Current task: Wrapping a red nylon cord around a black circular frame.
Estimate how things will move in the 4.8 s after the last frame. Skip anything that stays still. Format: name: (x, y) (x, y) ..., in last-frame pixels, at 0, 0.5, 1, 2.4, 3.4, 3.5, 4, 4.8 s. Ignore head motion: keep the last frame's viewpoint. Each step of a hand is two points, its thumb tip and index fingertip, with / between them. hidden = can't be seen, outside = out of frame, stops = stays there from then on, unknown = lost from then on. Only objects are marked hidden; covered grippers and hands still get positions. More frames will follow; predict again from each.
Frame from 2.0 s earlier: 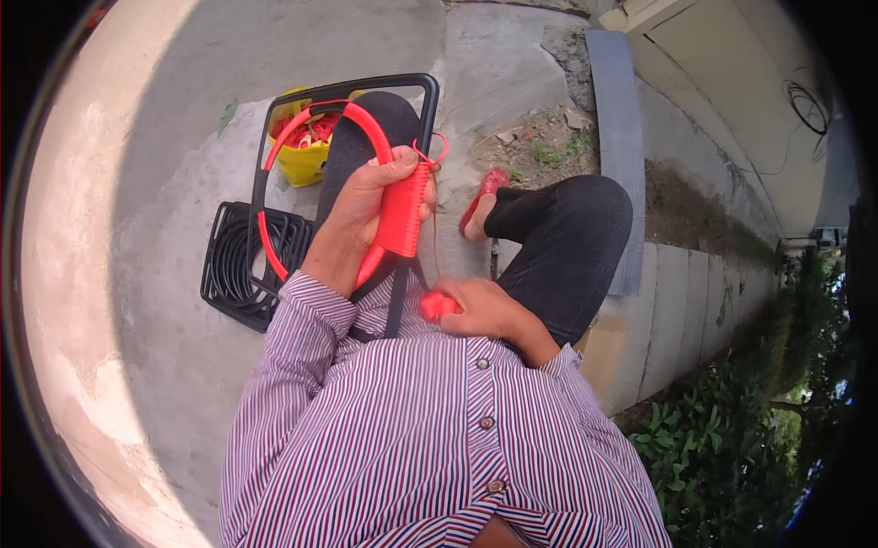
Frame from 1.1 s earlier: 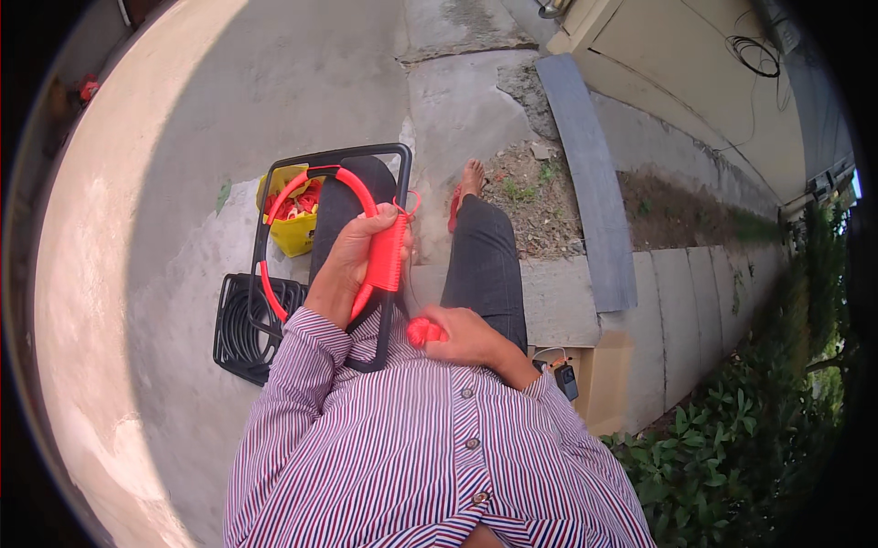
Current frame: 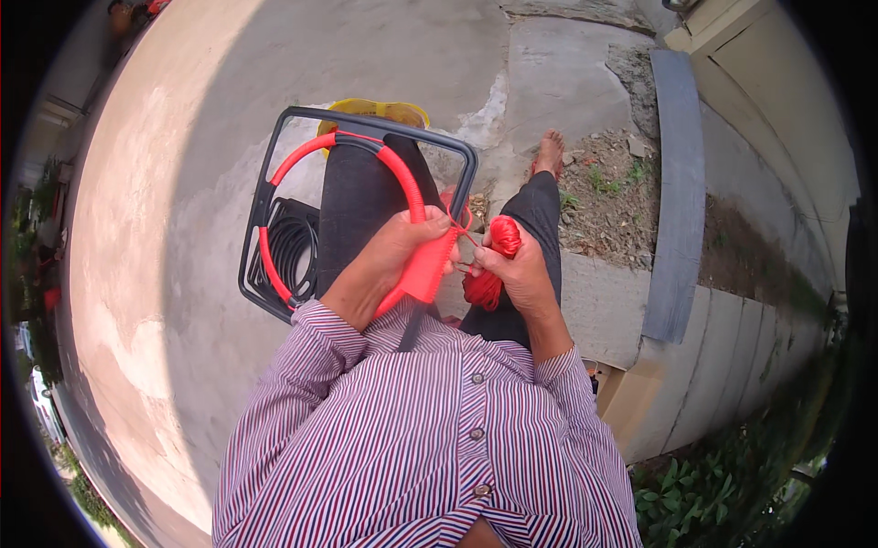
black metal frame with red-wrapped ring: (346, 223) (352, 228) (366, 221) (370, 220) (375, 220) (373, 221) (361, 220) (360, 206)
bundle of red nylon cord: (494, 263) (544, 286) (481, 196) (528, 249) (516, 274) (537, 288) (679, 333) (481, 218)
left hand: (446, 216)/(442, 225) (455, 221)/(453, 229) (447, 210)/(436, 170) (481, 233)/(478, 235) (485, 226)/(482, 237) (486, 226)/(483, 235) (478, 221)/(474, 228) (455, 220)/(447, 219)
right hand: (474, 256)/(479, 240) (545, 260)/(548, 249) (494, 206)/(488, 178) (521, 269)/(539, 237) (509, 266)/(515, 260) (513, 280)/(521, 273) (702, 311)/(696, 312) (477, 231)/(513, 163)

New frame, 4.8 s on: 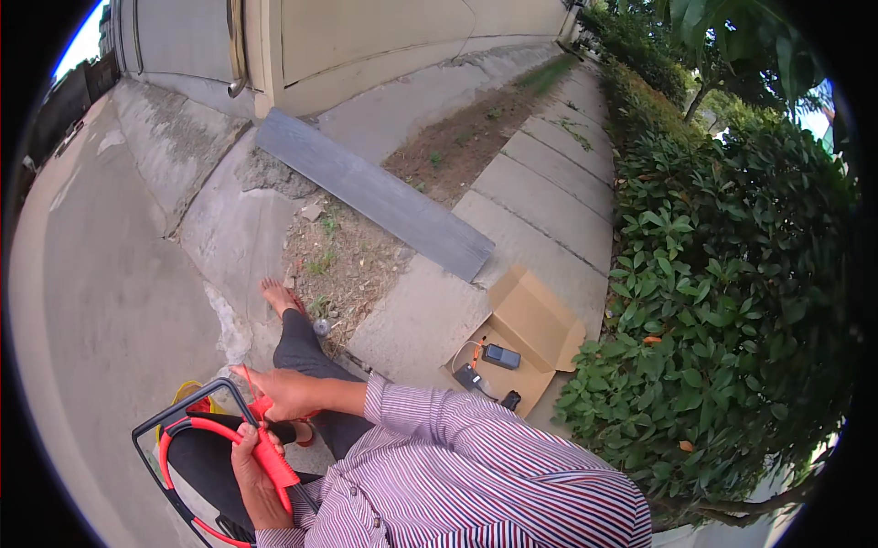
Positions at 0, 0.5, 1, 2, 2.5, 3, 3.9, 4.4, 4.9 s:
bundle of red nylon cord: (261, 407) (216, 397) (354, 391) (336, 404) (236, 385) (230, 404) (237, 405) (262, 393) (350, 371)
left hand: (251, 427)/(251, 431) (250, 423)/(256, 420) (253, 419)/(256, 421) (258, 415)/(262, 418) (242, 426)/(229, 408) (233, 425)/(244, 400) (231, 423)/(252, 400) (252, 420)/(263, 408) (257, 419)/(260, 422)
right hand: (270, 415)/(232, 360) (230, 412)/(210, 382) (341, 384)/(334, 376) (320, 404)/(320, 397) (249, 374)/(224, 362) (274, 385)/(271, 363) (285, 350)/(286, 341) (284, 394)/(282, 378) (370, 325)/(340, 329)

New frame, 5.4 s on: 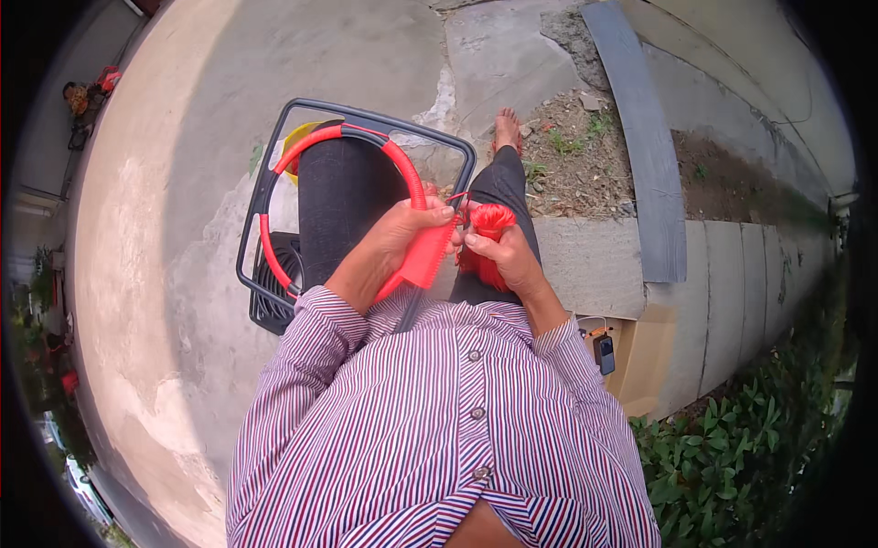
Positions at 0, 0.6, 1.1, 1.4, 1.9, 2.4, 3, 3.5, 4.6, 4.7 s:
black metal frame with red-wrapped ring: (346, 215) (345, 194) (344, 213) (345, 218) (349, 217) (344, 218) stops
bundle of red nylon cord: (487, 244) (472, 252) (641, 262) (477, 303) (470, 207) (507, 212) (580, 260) (497, 273) (438, 169) (438, 169)
left hand: (449, 210)/(444, 214) (407, 180)/(420, 183) (428, 194)/(424, 202) (439, 201)/(436, 208) (458, 216)/(450, 223) (457, 209)/(450, 220) (436, 198)/(429, 208) (440, 200)/(440, 204) (414, 182)/(448, 185) (415, 182)/(450, 184)
right hand: (478, 233)/(471, 223) (456, 286)/(465, 273) (667, 245)/(657, 227) (474, 308)/(457, 255) (461, 207)/(483, 137) (526, 204)/(532, 181) (584, 227)/(575, 211) (482, 259)/(491, 254) (469, 216)/(483, 196) (464, 222)/(477, 203)

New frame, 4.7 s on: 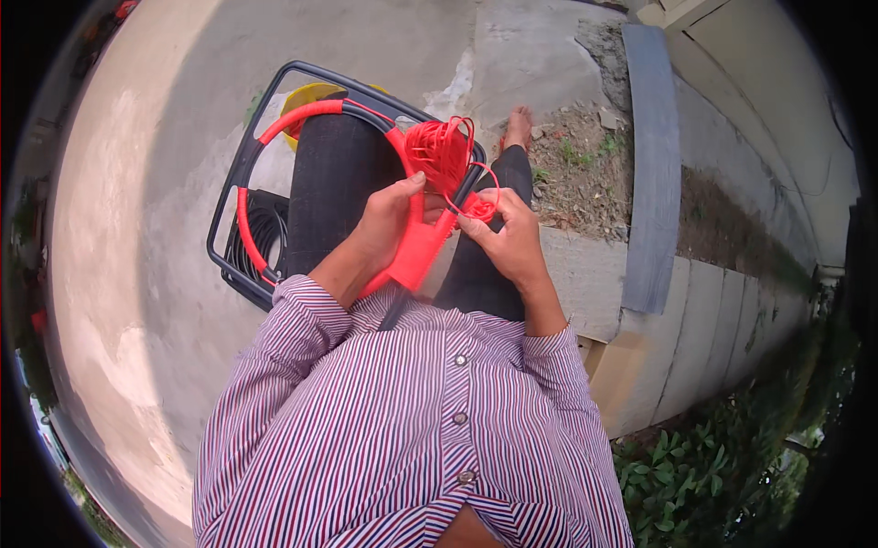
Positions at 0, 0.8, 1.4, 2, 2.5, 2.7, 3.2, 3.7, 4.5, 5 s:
bundle of red nylon cord: (447, 163) (514, 245) (548, 297) (478, 244) (499, 167) (503, 268) (559, 329) (520, 215) (437, 167) (439, 171)
left hand: (423, 174)/(457, 181) (455, 205)/(449, 216) (444, 192)/(443, 199) (455, 211)/(449, 218) (463, 214)/(454, 222) (450, 204)/(448, 211) (433, 182)/(435, 187) (424, 182)/(432, 176) (421, 173)/(453, 177) (424, 174)/(452, 177)
right hand: (463, 223)/(480, 205) (512, 219)/(521, 185) (549, 275)/(558, 265) (467, 233)/(493, 170) (500, 175)/(521, 151) (510, 265)/(524, 243) (571, 303)/(562, 310) (526, 197)/(524, 163) (466, 224)/(483, 204) (473, 217)/(482, 201)

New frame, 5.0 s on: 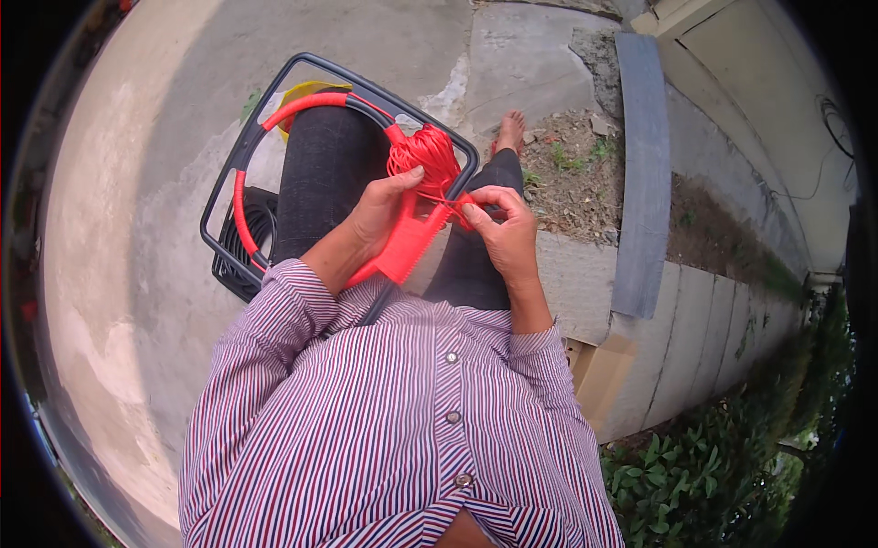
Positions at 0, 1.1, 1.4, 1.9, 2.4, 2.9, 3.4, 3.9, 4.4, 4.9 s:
black metal frame with red-wrapped ring: (329, 189) (326, 191) (326, 190) (327, 189) (330, 192) (328, 192) (308, 206) (320, 198) (317, 203) (332, 202)
bundle of red nylon cord: (432, 166) (429, 167) (492, 190) (542, 289) (473, 249) (502, 274) (472, 291) stops
left hand: (418, 167)/(445, 173) (415, 163)/(444, 173) (419, 171)/(440, 174) (446, 199)/(443, 208) (446, 202)/(444, 209) (439, 185)/(443, 196) (367, 141)/(404, 153) (392, 142)/(425, 157) (393, 162)/(424, 177) (396, 155)/(424, 165)
right hand: (464, 212)/(473, 197) (479, 206)/(463, 221) (537, 204)/(530, 188) (598, 250)/(570, 226) (457, 236)/(462, 214) (496, 260)/(498, 241) (451, 306)/(448, 282) (456, 302)/(454, 281) (449, 297)/(448, 278) (453, 297)/(456, 280)

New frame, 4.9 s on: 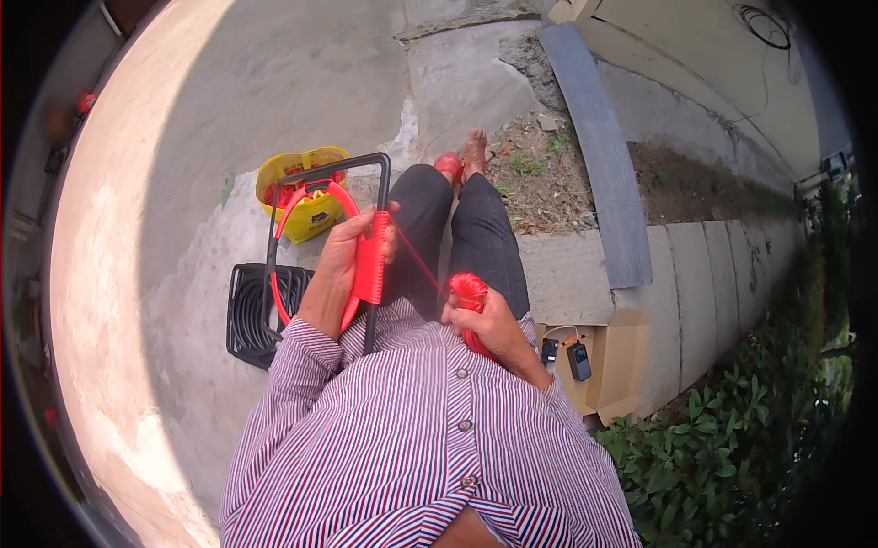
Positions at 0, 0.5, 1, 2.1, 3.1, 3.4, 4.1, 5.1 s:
black metal frame with red-wrapped ring: (324, 258) (325, 260) (345, 261) (324, 267) (340, 260) (343, 256) (377, 230) (548, 202)
bundle of red nylon cord: (469, 308) (472, 305) (479, 308) (475, 306) (482, 308) (484, 305) (486, 251) (563, 233)
left hand: (368, 204)/(394, 206) (380, 216)/(405, 223) (399, 215)/(425, 224) (378, 213)/(402, 217) (400, 202)/(423, 208) (399, 201)/(424, 207) (438, 229)/(445, 242) (409, 221)/(419, 208)
right hand: (451, 313)/(449, 298) (456, 303)/(454, 294) (462, 304)/(462, 296) (456, 305)/(455, 295) (466, 304)/(466, 295) (467, 300)/(468, 291) (462, 227)/(456, 202) (581, 213)/(578, 201)

